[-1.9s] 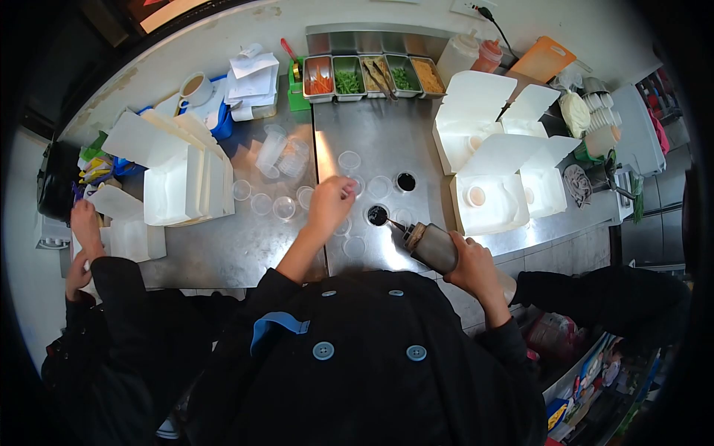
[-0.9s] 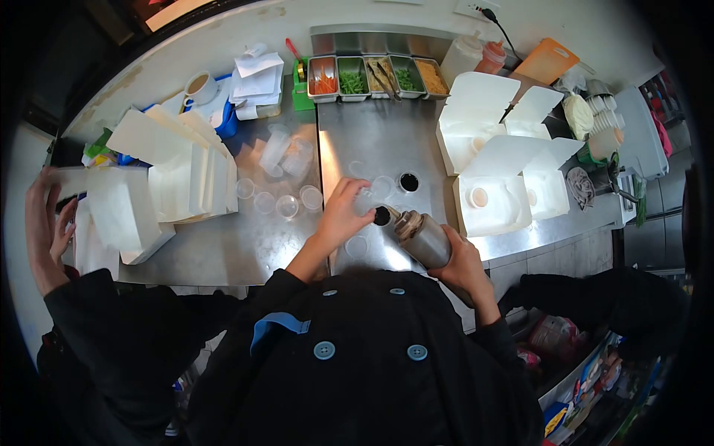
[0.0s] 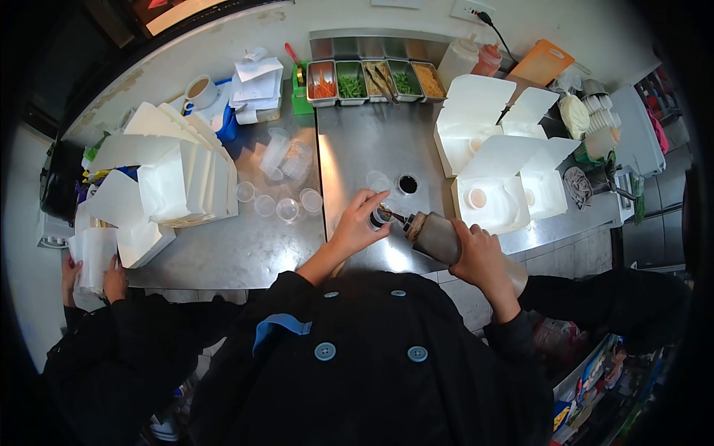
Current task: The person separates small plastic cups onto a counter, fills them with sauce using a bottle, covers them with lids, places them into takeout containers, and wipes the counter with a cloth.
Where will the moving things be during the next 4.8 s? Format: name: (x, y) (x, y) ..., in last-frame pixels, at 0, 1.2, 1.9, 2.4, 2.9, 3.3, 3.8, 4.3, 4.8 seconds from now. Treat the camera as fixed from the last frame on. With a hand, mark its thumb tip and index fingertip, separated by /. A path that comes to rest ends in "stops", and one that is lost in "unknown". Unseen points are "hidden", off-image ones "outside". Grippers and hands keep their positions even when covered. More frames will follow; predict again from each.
squeeze bottle of dark sauce: (455, 248) (436, 207) (438, 212) (422, 221) (413, 228) (437, 227) (455, 219) (461, 223) (463, 232)
small clear cup with hinged lid: (380, 214) (352, 195) stops
small clear cup with hinged lid: (344, 227) (344, 227) (337, 242) (307, 218) (346, 179) (357, 190) (355, 203) (360, 212) (363, 218)
left hand: (385, 224)/(389, 193) (340, 224)/(344, 199) (331, 256)/(340, 232) (321, 232)/(308, 208) (350, 194)/(338, 165) (364, 200)/(356, 172) (359, 216)/(354, 189) (364, 226)/(357, 200) (367, 233)/(360, 206)
right hand: (458, 260)/(457, 223) (425, 211)/(414, 182) (426, 217)/(420, 189) (418, 237)/(418, 196) (410, 249)/(417, 200) (437, 244)/(437, 201) (452, 225)/(434, 190) (457, 228)/(437, 194) (460, 236)/(439, 202)

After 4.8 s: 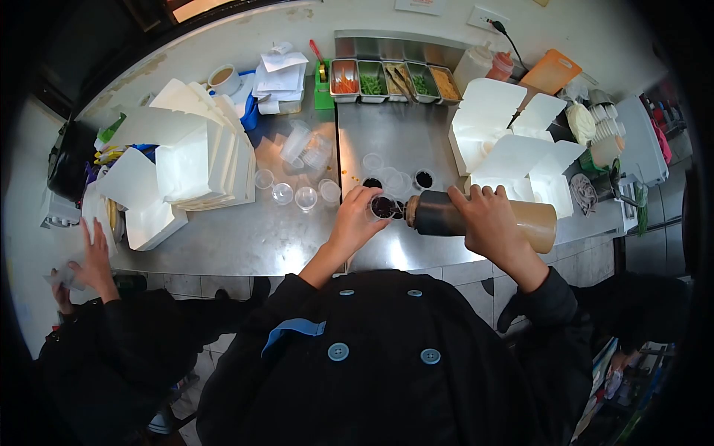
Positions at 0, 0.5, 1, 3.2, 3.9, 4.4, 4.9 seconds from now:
squeeze bottle of dark sauce: (480, 220) (484, 229) (477, 241) (449, 256) (523, 212) (574, 35) (525, 48)
small clear cup with hinged lid: (383, 207) (385, 210) (392, 208) (368, 229) stops
left hand: (386, 221)/(381, 193) (389, 224)/(384, 197) (397, 221)/(393, 192) (361, 230)/(344, 206) (360, 220)/(340, 197) (378, 196)/(364, 181) (372, 198)/(360, 185)
right hand: (476, 224)/(458, 191) (480, 232)/(465, 202) (476, 249)/(471, 215) (443, 276)/(453, 236) (503, 240)/(519, 191) (560, 34)/(574, 23) (513, 60)/(521, 40)

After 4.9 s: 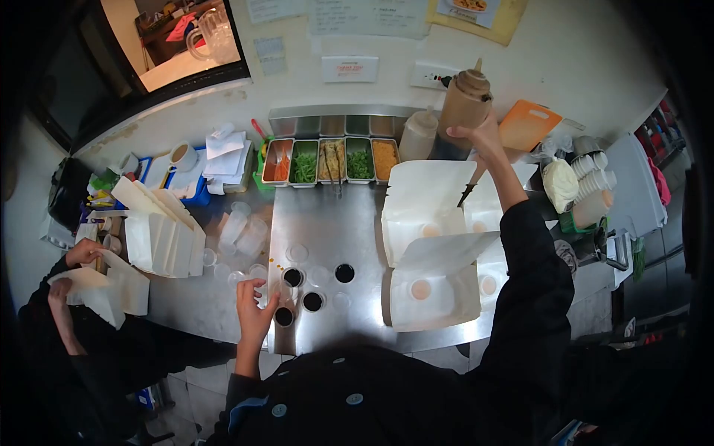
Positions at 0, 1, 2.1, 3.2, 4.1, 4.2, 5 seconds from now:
squeeze bottle of dark sauce: (463, 114) (459, 140) stops
small clear cup with hinged lid: (344, 273) (344, 273) (345, 272) (346, 278) (413, 299) (412, 306) (410, 315)
left hand: (276, 296)/(264, 284) (291, 246)/(287, 235) (343, 275)/(341, 262) (350, 258)/(344, 269) (389, 311)/(388, 298) (389, 312)/(389, 298) (300, 301)/(302, 294)
right hand: (450, 131)/(467, 100) (339, 273)/(329, 254) (353, 273)/(355, 265) (350, 272)/(351, 272) (418, 298)/(418, 289) (416, 303)/(416, 294) (343, 313)/(343, 288)

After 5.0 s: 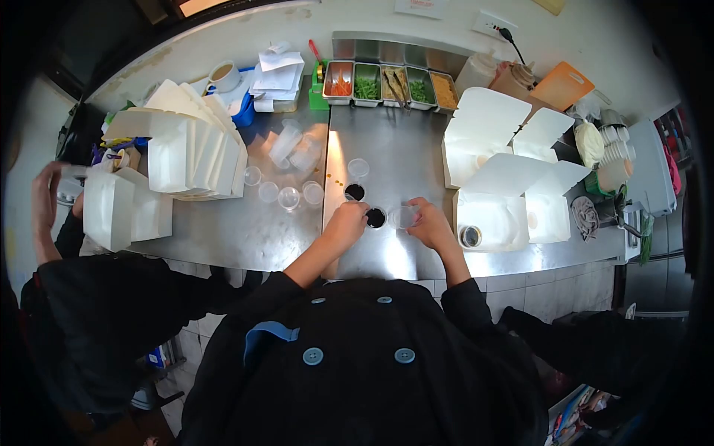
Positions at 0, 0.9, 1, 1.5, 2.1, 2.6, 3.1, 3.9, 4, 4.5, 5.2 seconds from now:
small clear cup with hinged lid: (376, 217) (392, 223) (391, 223) hidden hidden (390, 227) stops
small clear cup with hinged lid: (346, 234) (346, 234) (346, 234) (343, 233) (340, 234) (342, 231) (349, 229) (558, 228) (568, 234) (582, 213) (536, 220)
left hand: (364, 217)/(367, 209) (362, 198)/(365, 191) (356, 198)/(358, 190) (332, 231)/(331, 230) (332, 232)/(331, 233) (335, 231)/(334, 231) (339, 223)/(337, 225) (425, 230)/(422, 220) (437, 235)/(435, 226) (546, 237)/(546, 235) (548, 223)/(549, 220)
right hand: (409, 230)/(410, 203) (413, 233)/(416, 206) (414, 232)/(417, 205) (361, 214)/(352, 196) (341, 219)/(337, 212) (356, 253)/(344, 242) (358, 228)/(361, 225) (565, 234)/(564, 235) (574, 240)/(573, 241) (584, 219)/(583, 222) (545, 219)/(545, 222)

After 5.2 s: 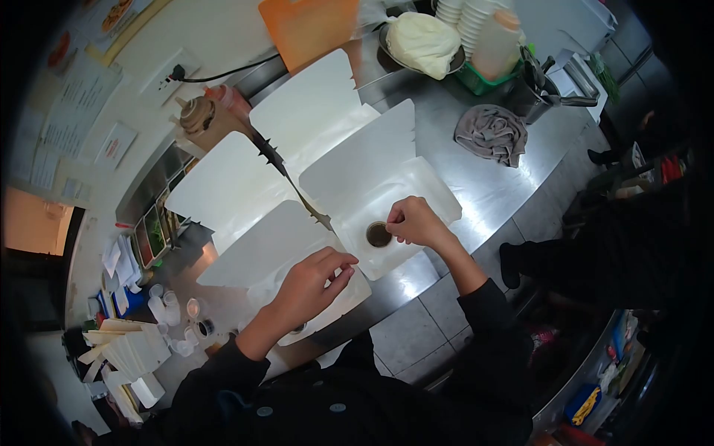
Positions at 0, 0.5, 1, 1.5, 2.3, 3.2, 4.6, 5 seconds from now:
small clear cup with hinged lid: (235, 343) (235, 343) (235, 343) (234, 327) (231, 301) stops
small clear cup with hinged lid: (205, 328) (205, 328) (205, 328) (205, 328) (205, 327) (167, 318) (191, 294) (191, 294)
grey cleaning cloth: (491, 135) (496, 138) (403, 371) (294, 424) (246, 366) (216, 353) (212, 345) (198, 320)
empty clear cup with hinged lid: (184, 346) (184, 346) (184, 346) (184, 346) (184, 346) (184, 346) (174, 336) (171, 331)
left hand: (351, 273)/(354, 264) (238, 322)/(239, 311) (190, 348)/(182, 338) (236, 338)/(229, 320) (209, 334)/(192, 322) (171, 324)/(158, 314) (176, 344)/(168, 338) (175, 340)/(165, 334)
right hand: (390, 227)/(395, 227) (496, 154)/(509, 145) (421, 365)/(425, 356) (309, 430)/(313, 422) (262, 379)/(254, 370) (209, 369)/(195, 352) (218, 359)/(205, 355) (188, 335)/(186, 329)

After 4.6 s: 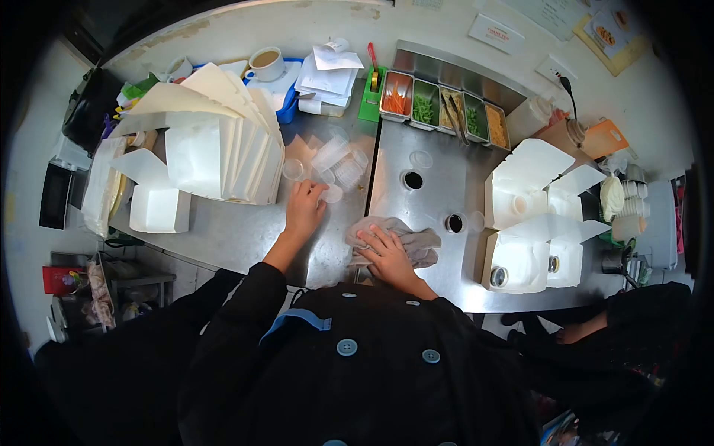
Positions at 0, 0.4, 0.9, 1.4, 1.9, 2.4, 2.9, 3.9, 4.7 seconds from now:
squeeze bottle of dark sauce: (567, 136) (567, 136) (567, 136) (567, 136) (567, 136) (567, 136) (567, 136) (650, 140) (520, 327)
small clear cup with hinged lid: (453, 224) (453, 224) (453, 224) (453, 224) (453, 224) (453, 224) (453, 224) (461, 216) (463, 257)
grey cleaning cloth: (395, 242) (392, 205) (375, 248) (391, 226) (369, 288) (454, 306) (591, 278) stops
empty clear cup with hinged lid: (316, 192) (314, 184) (306, 209) stops
left hand: (322, 204)/(326, 191) (324, 199)/(323, 183) (311, 227)/(304, 207) (275, 244)/(271, 229) (279, 245)/(278, 231) (364, 238)/(370, 223) (448, 238)/(457, 200) (466, 231)/(466, 203) (469, 276)/(471, 238)
right hand: (371, 258)/(361, 244) (352, 208)/(353, 200) (336, 285)/(341, 276) (360, 244)/(367, 227) (370, 301)/(362, 284) (447, 323)/(456, 315) (618, 258)/(627, 254) unknown

